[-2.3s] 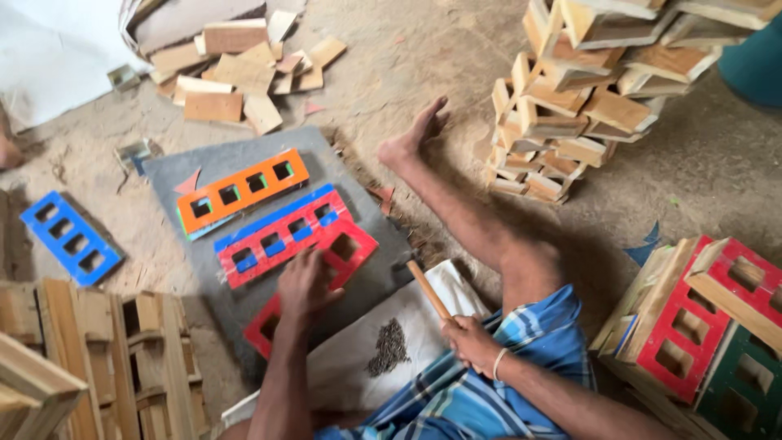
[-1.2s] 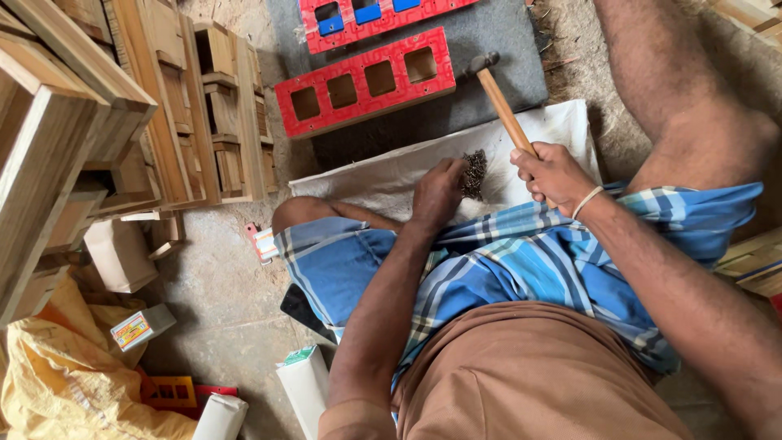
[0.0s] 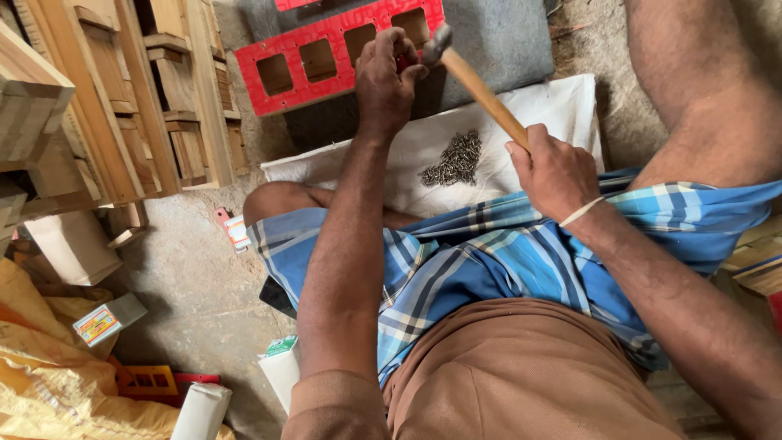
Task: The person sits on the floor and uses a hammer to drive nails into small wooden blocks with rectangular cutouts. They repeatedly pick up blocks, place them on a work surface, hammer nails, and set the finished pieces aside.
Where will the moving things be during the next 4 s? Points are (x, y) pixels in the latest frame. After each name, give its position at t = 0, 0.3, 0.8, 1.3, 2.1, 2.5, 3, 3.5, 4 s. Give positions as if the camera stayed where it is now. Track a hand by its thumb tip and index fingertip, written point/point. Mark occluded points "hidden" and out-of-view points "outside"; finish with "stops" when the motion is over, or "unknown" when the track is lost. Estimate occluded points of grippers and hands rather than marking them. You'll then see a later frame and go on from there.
hammer with wooden handle: (486, 100) (617, 122) (482, 85) (518, 119) (519, 117) (519, 118) (489, 122) (420, 113) (414, 98)
wooden box with red cutout face: (336, 55) (342, 53) (341, 46) (348, 47) (414, 17) (414, 17) (417, 19) stops
left hand: (423, 65)/(404, 35) (406, 72)/(392, 18) (391, 74)/(396, 12) (287, 104)/(267, 31) (452, 153)/(461, 147) (413, 127)/(414, 115) (372, 84)/(345, 48) (376, 81)/(333, 49) (345, 78)/(299, 63)
right hand: (510, 146)/(533, 148) (537, 145)/(549, 143) (512, 134)/(535, 128) (536, 171)/(539, 188) (526, 159)/(532, 172) (524, 161)/(528, 172) (518, 174)/(528, 192) (467, 152)/(487, 143) (470, 139)/(483, 122)

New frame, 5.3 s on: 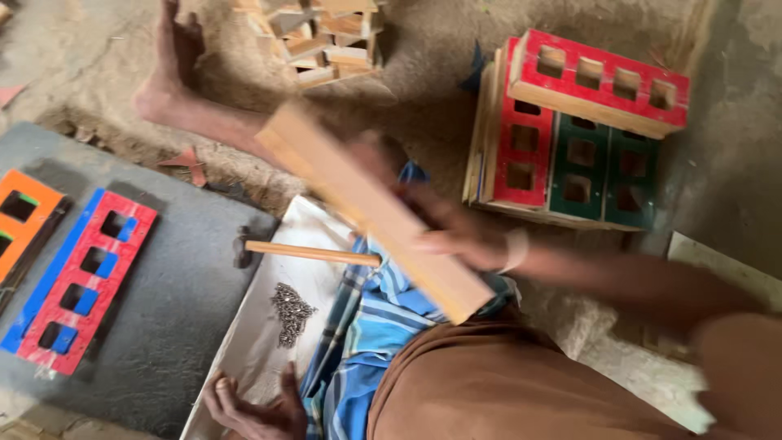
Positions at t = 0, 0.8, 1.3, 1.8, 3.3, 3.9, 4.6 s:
hammer with wooden handle: (305, 253) (273, 255) outside hidden (307, 206) (305, 216) (236, 240)
open wooden box frame: hidden hidden hidden hidden (130, 176) (217, 295) (84, 321)
left hand: (292, 362)/(222, 376) (277, 318)/(228, 299) (209, 230)/(171, 233) (229, 231)/(185, 229) (201, 254)/(194, 242) (225, 307)/(171, 322) (111, 330)/(26, 366)
right hand: (427, 246)/(395, 196) (349, 253)/(321, 227) (83, 76)/(47, 42) unknown

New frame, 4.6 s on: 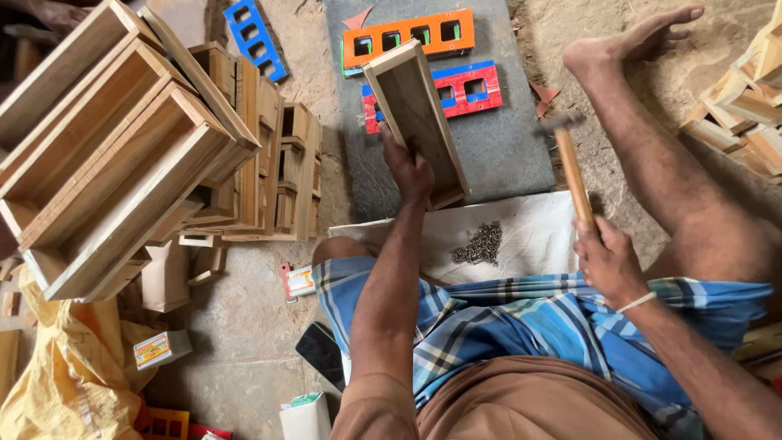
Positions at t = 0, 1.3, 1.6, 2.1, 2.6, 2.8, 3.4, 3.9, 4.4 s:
hammer with wooden handle: (574, 178) (590, 220) (554, 200) (415, 106) (534, 161) (559, 132) (577, 200) (570, 197) (561, 194)
open wooden box frame: (417, 125) (397, 178) (402, 131) (408, 142) (399, 180) (399, 182) (425, 185) (432, 188) (431, 201)
red panel with four cutouts: (446, 97) (446, 97) (446, 97) (446, 97) (446, 97) (446, 97) (446, 97) (431, 108) (426, 172)
left hand: (412, 143)/(378, 115) (389, 177)/(354, 185) (398, 152)/(367, 131) (405, 156)/(377, 139) (395, 185)/(393, 150) (394, 181)/(391, 153) (423, 170)/(420, 164) (367, 126)/(359, 122) (374, 212)/(360, 193)
right hand: (580, 221)/(573, 232) (608, 273)/(596, 279) (578, 253)/(570, 261) (492, 136)/(518, 118) (556, 216)/(561, 226) (541, 196)/(544, 198) (593, 239)/(601, 226) (490, 119)/(496, 101) (500, 201)/(500, 184)

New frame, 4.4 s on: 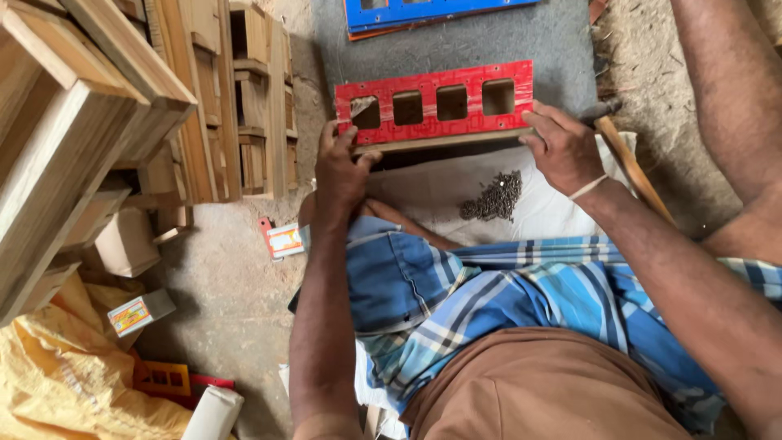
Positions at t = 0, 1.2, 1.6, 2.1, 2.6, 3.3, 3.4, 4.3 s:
hammer with wooden handle: (629, 165) (629, 165) (620, 178) (587, 163) (586, 183) (602, 247) stops
open wooden box frame: (437, 137) (408, 108) stops
red panel with four cutouts: (434, 104) (404, 83) stops
left hand: (366, 150)/(347, 125) (353, 132)/(321, 115) (508, 204)/(513, 195) (486, 165)/(487, 155) (473, 128)/(475, 106) (343, 132)/(325, 110) (346, 135)/(327, 114) (507, 204)/(507, 192)

